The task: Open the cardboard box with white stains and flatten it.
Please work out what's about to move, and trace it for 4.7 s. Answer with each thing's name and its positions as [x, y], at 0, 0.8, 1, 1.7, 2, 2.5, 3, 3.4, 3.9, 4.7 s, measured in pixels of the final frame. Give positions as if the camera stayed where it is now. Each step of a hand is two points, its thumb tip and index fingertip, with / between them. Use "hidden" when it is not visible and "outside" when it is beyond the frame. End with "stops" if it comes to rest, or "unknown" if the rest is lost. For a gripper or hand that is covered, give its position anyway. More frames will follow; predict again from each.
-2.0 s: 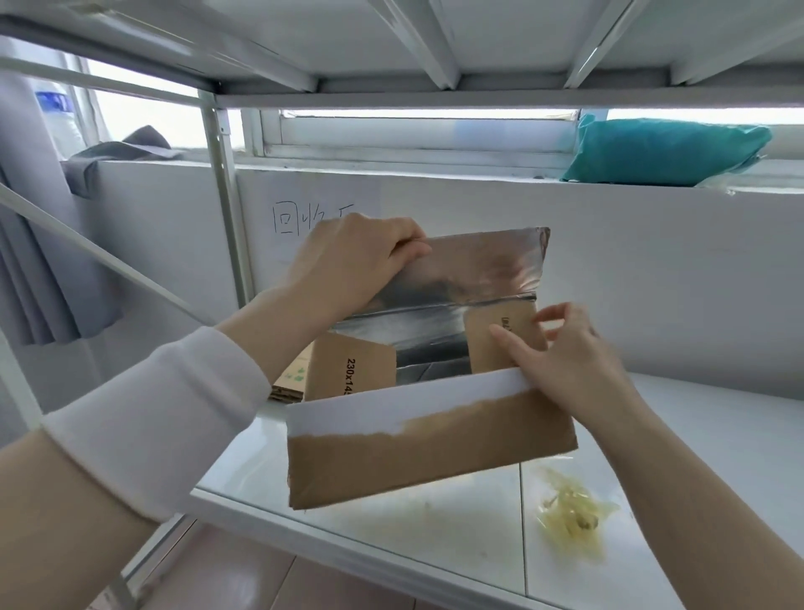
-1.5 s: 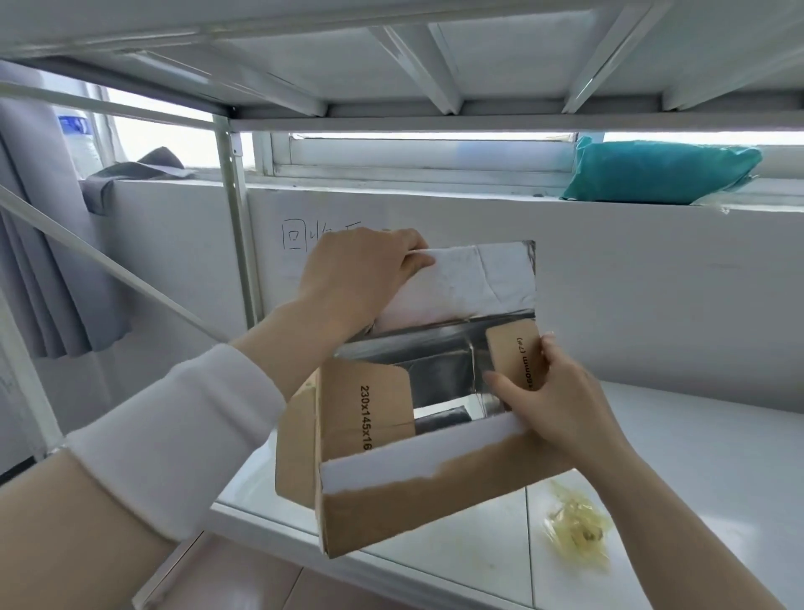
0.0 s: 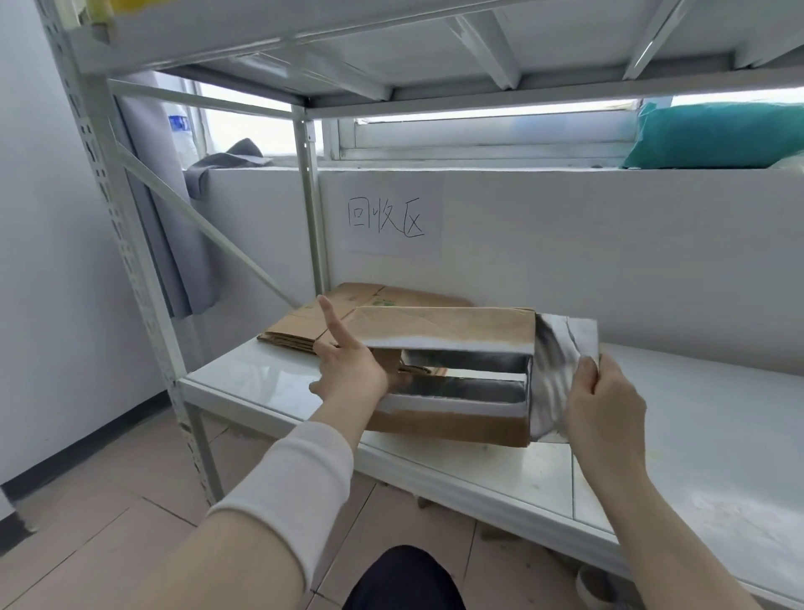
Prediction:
cardboard box with white stains: [452, 375] [408, 408] [399, 416] [402, 395] [405, 400] [422, 403] [421, 404] [421, 405] [416, 398] [379, 304]
left hand: [402, 374]/[318, 296] [291, 377]/[337, 383] [260, 378]/[323, 393] [310, 409]/[318, 397] [341, 404]/[330, 396] [408, 373]/[403, 345] [403, 387]/[394, 359] [389, 396]/[376, 368] [345, 386]/[315, 389] [320, 276]/[309, 284]
right hand: [593, 354]/[584, 389] [514, 485]/[497, 446] [487, 509]/[470, 461] [463, 427]/[494, 381] [463, 429]/[482, 399] [459, 403]/[479, 373] [461, 407]/[484, 380] [470, 420]/[494, 391] [469, 420]/[492, 393] [437, 313]/[445, 323]

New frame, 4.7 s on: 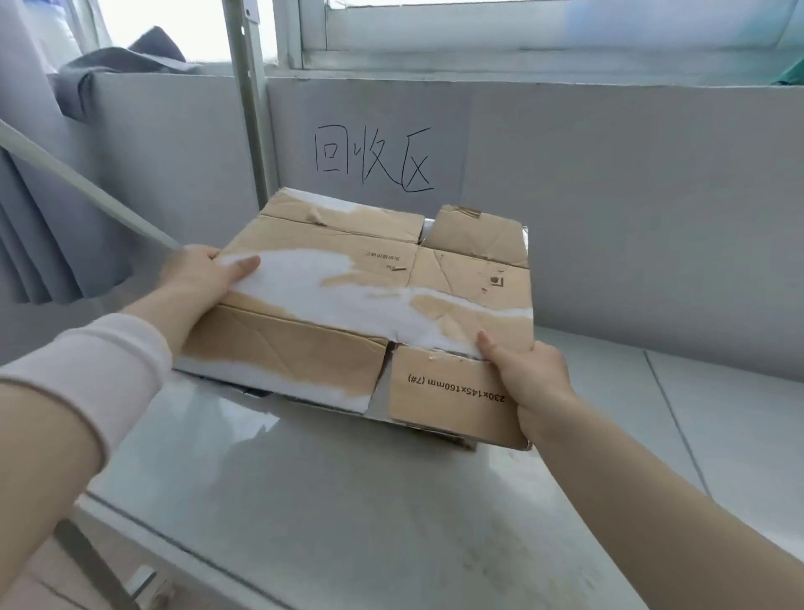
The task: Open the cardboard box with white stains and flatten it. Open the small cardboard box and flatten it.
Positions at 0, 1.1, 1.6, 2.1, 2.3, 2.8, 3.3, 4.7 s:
cardboard box with white stains: [371, 314] [368, 316] [383, 326] stops
left hand: [260, 253]/[243, 266] [320, 289]/[311, 290] [674, 367]/[637, 341] outside unknown
right hand: [474, 329]/[484, 344] [451, 340]/[467, 336] outside unknown

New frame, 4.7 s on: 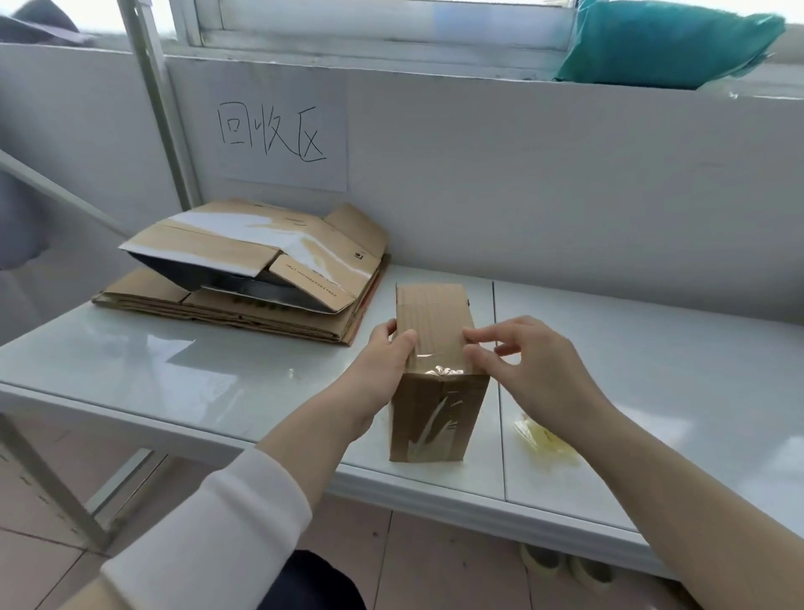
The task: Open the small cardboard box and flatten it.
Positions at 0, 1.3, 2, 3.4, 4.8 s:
small brown cardboard box: [436, 371] [428, 370] [439, 379] [419, 381] [446, 349]
strip of clear tape: [438, 409] [433, 403] [447, 411] [463, 431] [468, 333]
left hand: [413, 327]/[410, 318] [406, 321]/[398, 296] [475, 350]/[431, 301] [440, 331]/[422, 285] [444, 388]/[431, 274]
right hand: [466, 341]/[461, 325] [457, 353]/[464, 357] [465, 412]/[467, 417] [462, 472]/[496, 445] [502, 345]/[502, 315]

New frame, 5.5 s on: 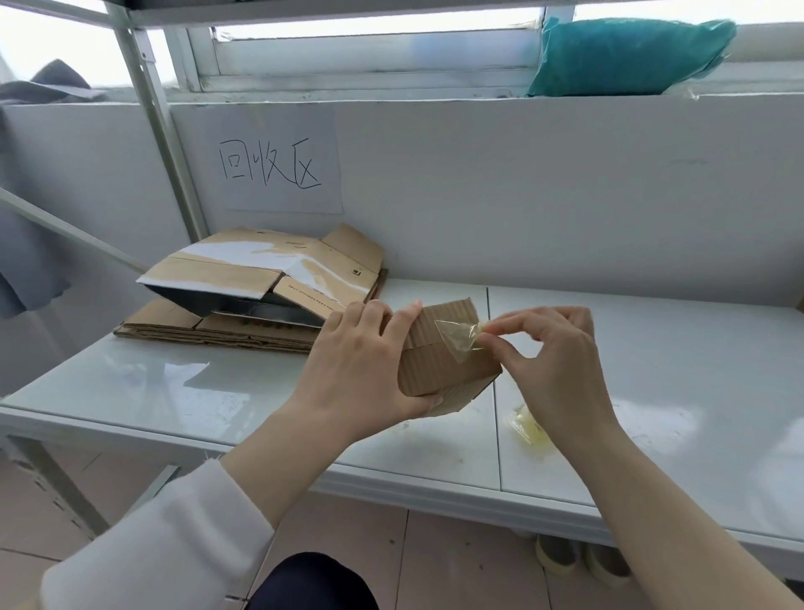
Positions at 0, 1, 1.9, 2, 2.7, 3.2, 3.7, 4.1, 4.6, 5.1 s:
small brown cardboard box: [440, 355] [454, 333] [428, 315] [425, 316] [460, 314] [453, 345] [452, 352] [438, 361] [414, 345] [372, 411]
strip of clear tape: [461, 336] [508, 300] [526, 417] [525, 426] hidden hidden hidden hidden hidden hidden
left hand: [448, 391]/[421, 286] [452, 375]/[414, 292] [441, 344]/[385, 265] [442, 343]/[382, 266] [478, 366]/[415, 282] [441, 353]/[411, 289] [389, 323]/[412, 243] [428, 300]/[430, 267] [364, 255]/[352, 270] [293, 387]/[320, 360]
right hand: [477, 335]/[477, 325] [523, 291]/[524, 297] [540, 419]/[541, 417] [528, 437]/[527, 425] [489, 326]/[506, 311] [496, 333]/[475, 322] [530, 321]/[497, 339] [501, 319]/[474, 313] [439, 434]/[449, 384] [463, 415]/[464, 410]

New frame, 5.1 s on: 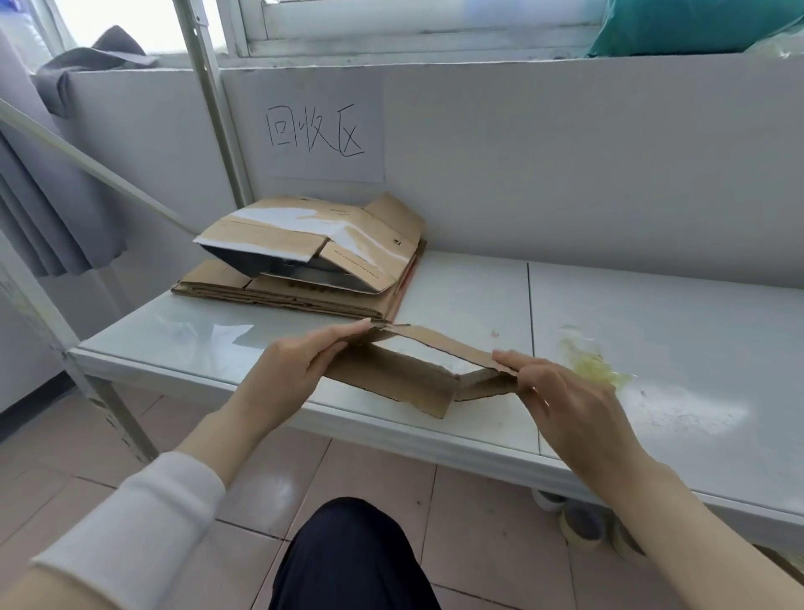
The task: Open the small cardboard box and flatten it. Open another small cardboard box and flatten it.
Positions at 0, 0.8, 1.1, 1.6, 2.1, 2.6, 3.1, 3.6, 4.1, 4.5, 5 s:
small brown cardboard box: [421, 367] [429, 405] [431, 405] [430, 404] [352, 288] [319, 233] [323, 239] [325, 222] stops
left hand: [346, 342]/[371, 318] [414, 362]/[406, 336] [412, 362]/[412, 334] [384, 375]/[356, 341] [304, 261]/[300, 254] [289, 216]/[275, 206] [293, 232]/[285, 240] [330, 196]/[326, 187] [726, 321]/[717, 306] outside outside
right hand: [511, 376]/[513, 371] [452, 399]/[473, 367] [449, 401]/[475, 365] [451, 405]/[475, 368] [405, 294]/[433, 260] [344, 234]/[365, 244] [343, 246]/[376, 251] [397, 219]/[414, 207] outside outside outside

